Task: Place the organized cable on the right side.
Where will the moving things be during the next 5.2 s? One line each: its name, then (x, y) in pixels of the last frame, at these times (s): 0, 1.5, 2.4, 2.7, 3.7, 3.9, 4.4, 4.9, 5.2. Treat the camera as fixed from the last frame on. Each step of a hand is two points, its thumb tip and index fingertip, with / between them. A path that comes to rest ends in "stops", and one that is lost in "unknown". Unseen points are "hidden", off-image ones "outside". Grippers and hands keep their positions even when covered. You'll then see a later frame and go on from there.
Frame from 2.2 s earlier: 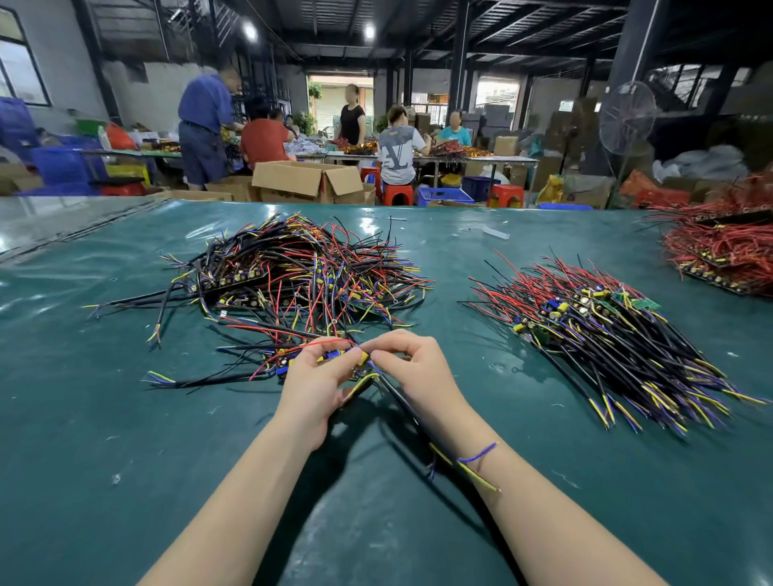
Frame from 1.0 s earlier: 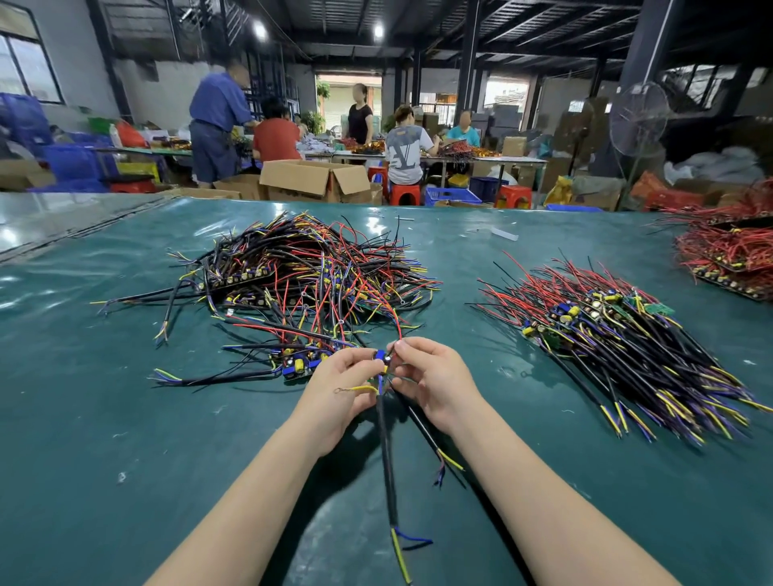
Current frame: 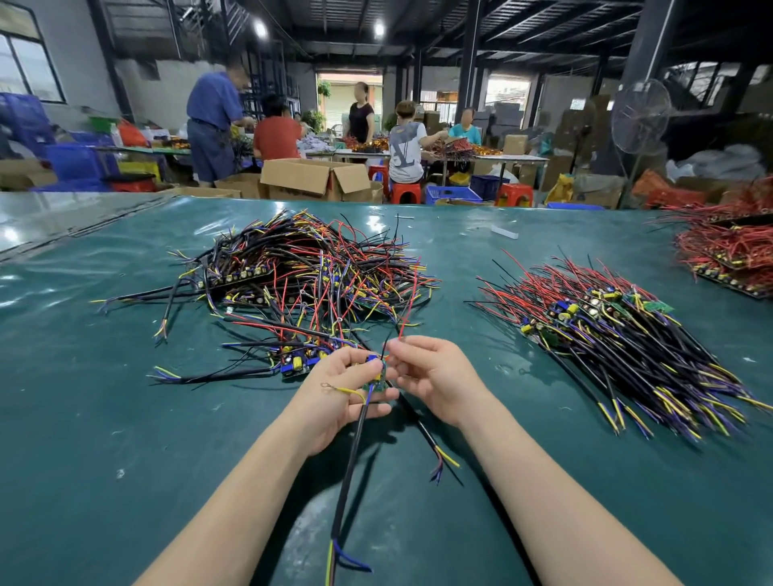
black cable with small circuit board and red lead: (374, 375) (365, 387) (356, 383) (356, 382) (372, 390) (380, 406) (375, 407) (369, 389) (386, 409)
left hand: (382, 361)/(380, 362) (373, 368)/(375, 372) (374, 361)/(379, 367) (371, 369)/(370, 374) (390, 373)/(397, 383) (401, 389)/(405, 403) (395, 386)/(403, 398) (386, 370)/(393, 383) (403, 390)/(409, 403)
right hand: (385, 348)/(384, 350) (377, 362)/(374, 361) (373, 349)/(367, 349) (385, 342)/(381, 357) (402, 336)/(400, 343) (428, 330)/(430, 331) (455, 316)/(444, 323) (385, 338)/(382, 349) (447, 324)/(457, 322)

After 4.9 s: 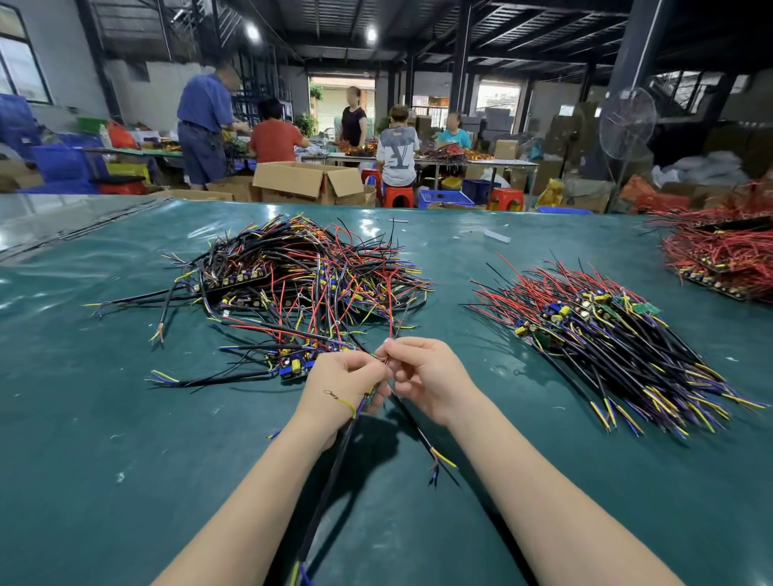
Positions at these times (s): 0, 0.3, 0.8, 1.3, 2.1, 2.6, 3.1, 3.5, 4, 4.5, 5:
black cable with small circuit board and red lead: (368, 393) (384, 412) (380, 412) (384, 385) (380, 381) (374, 406) (378, 425) (366, 409) (361, 384) (380, 425) (337, 359)
left hand: (384, 373)/(393, 386) (401, 393)/(408, 406) (395, 405)/(408, 411) (394, 382)/(398, 369) (394, 388)/(396, 385) (382, 397)/(393, 396) (405, 404)/(406, 414) (385, 384)/(388, 395) (377, 359)/(384, 364) (405, 411)/(398, 410) (335, 324)/(334, 326)
right hand: (383, 341)/(381, 352) (443, 328)/(453, 326) (458, 330)/(458, 337) (485, 322)/(466, 332) (410, 333)/(418, 334) (454, 316)/(460, 320) (457, 315)/(458, 325) (443, 317)/(440, 326) (368, 351)/(364, 354) (442, 325)/(449, 325) (339, 363)/(345, 369)

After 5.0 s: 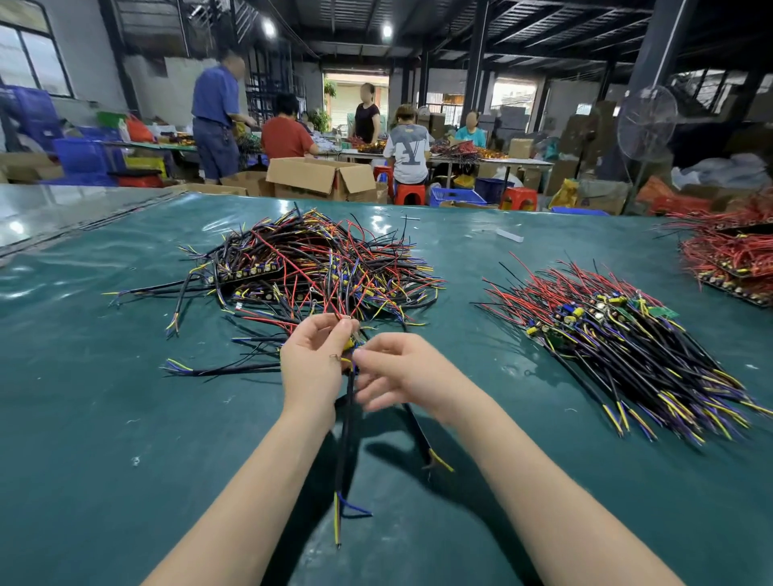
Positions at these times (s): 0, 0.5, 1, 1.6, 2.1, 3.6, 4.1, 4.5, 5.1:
black cable with small circuit board and red lead: (348, 353) (341, 344) (337, 341) (345, 336) (354, 332) (394, 354) (401, 326) (391, 335) (400, 345)
left hand: (346, 318)/(346, 320) (325, 314)/(328, 318) (324, 317)/(334, 321) (331, 305)/(327, 311) (339, 309)/(347, 300) (396, 354)/(383, 335) (394, 361)/(403, 362) (378, 346)/(385, 359) (381, 350)/(392, 373)
right hand: (350, 357)/(356, 363) (361, 364)/(354, 357) (361, 362)/(364, 358) (365, 351)/(373, 352) (369, 355)/(377, 358) (388, 326)/(386, 333) (404, 317)/(409, 314) (387, 335)/(396, 315) (387, 342)/(397, 330)

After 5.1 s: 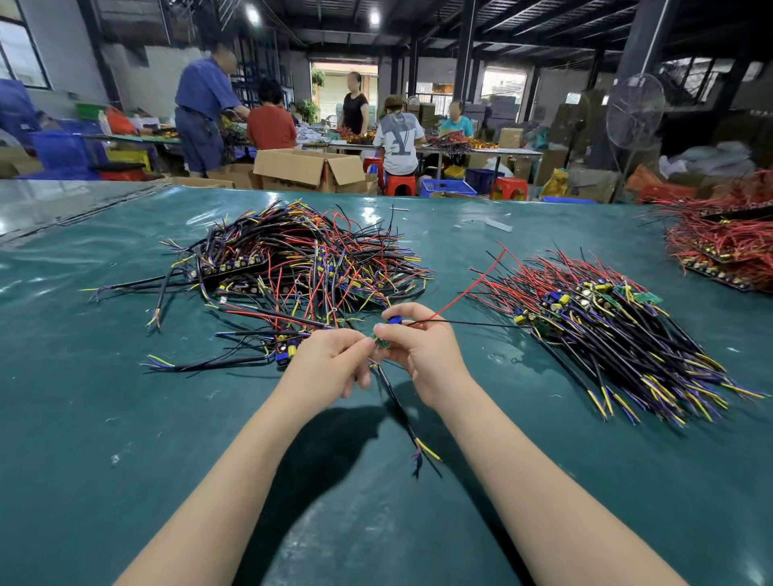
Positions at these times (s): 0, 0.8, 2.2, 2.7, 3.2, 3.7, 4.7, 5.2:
black cable with small circuit board and red lead: (385, 335) (366, 338) (385, 353) (386, 356) (368, 332) (385, 374) (374, 368) (390, 373)
left hand: (367, 340)/(378, 362) (347, 337)/(341, 352) (373, 366)/(364, 382) (371, 367)/(359, 389) (362, 346)/(360, 352) (377, 380)/(368, 395) (369, 368)/(362, 387) (360, 333)/(358, 334)
right hand: (373, 332)/(382, 319) (369, 335)/(361, 315) (464, 301)/(477, 301) (473, 305)/(478, 315) (375, 325)/(377, 328) (484, 320)/(487, 320) (372, 358)/(381, 376) (372, 359)/(376, 367)

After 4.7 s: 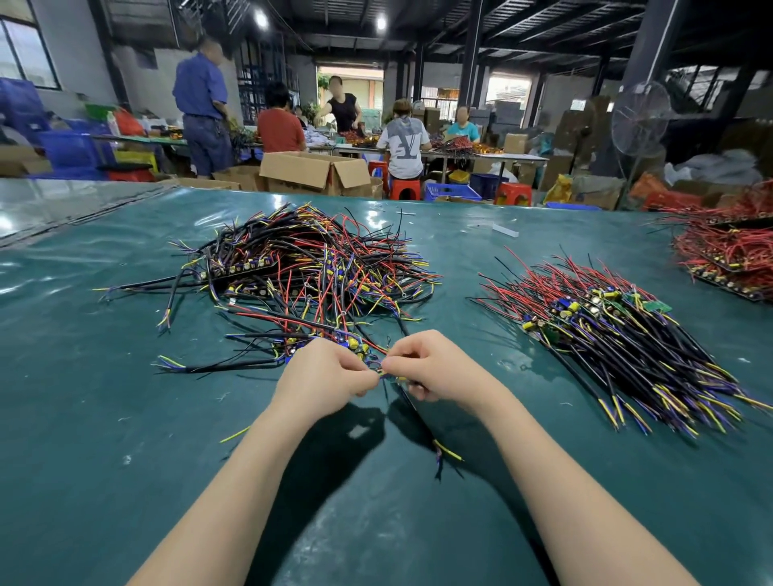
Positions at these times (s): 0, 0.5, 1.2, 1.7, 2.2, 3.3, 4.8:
black cable with small circuit board and red lead: (384, 372) (400, 378) (391, 370) (395, 375) (395, 373) (419, 375) (396, 361)
left hand: (378, 372)/(372, 392) (371, 337)/(369, 338) (370, 338)/(364, 337) (314, 316)/(326, 302) (274, 302)/(282, 301) (304, 301)/(311, 301) (367, 347)/(373, 342)
right hand: (382, 362)/(391, 380) (382, 363)/(386, 371) (376, 360)/(385, 361) (380, 368)/(370, 378) (383, 369)/(376, 376) (407, 362)/(400, 370) (382, 352)/(385, 350)

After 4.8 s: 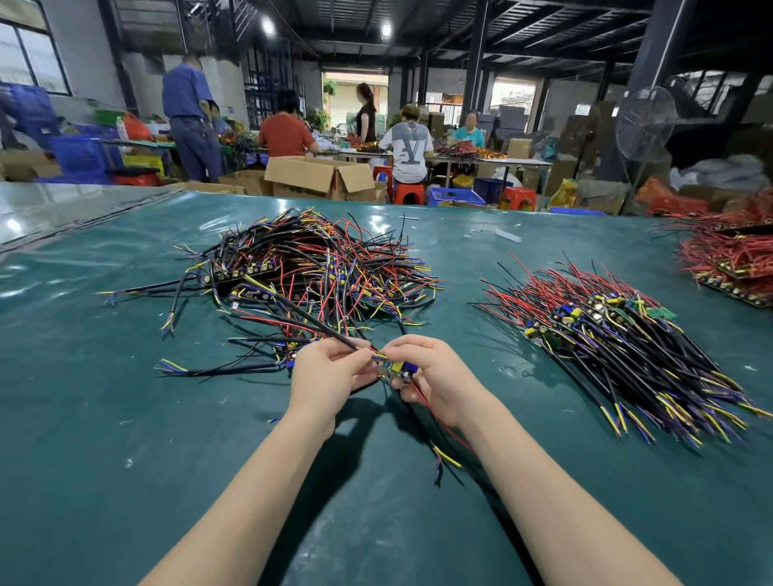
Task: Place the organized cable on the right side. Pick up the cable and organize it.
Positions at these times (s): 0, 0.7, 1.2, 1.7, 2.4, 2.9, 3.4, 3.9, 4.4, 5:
black cable with small circuit board and red lead: (396, 367) (384, 365) (387, 356) (390, 375) (413, 370) (389, 333) (381, 326) (364, 354) (366, 351) (392, 332)
left hand: (367, 352)/(373, 348) (375, 356)/(379, 366) (373, 336)/(379, 346) (295, 303)/(301, 308) (405, 373)/(417, 396) (390, 354)/(403, 357) (396, 354)/(385, 347) (351, 329)/(348, 334) (352, 331)/(337, 329) (271, 304)/(269, 313)
right hand: (382, 358)/(385, 356) (375, 364)/(375, 357) (375, 348)/(374, 347) (381, 372)/(380, 364) (410, 369)/(403, 354) (383, 330)/(402, 323) (375, 339)/(381, 322) (365, 363)/(361, 346) (367, 356)/(359, 343) (391, 334)/(391, 326)

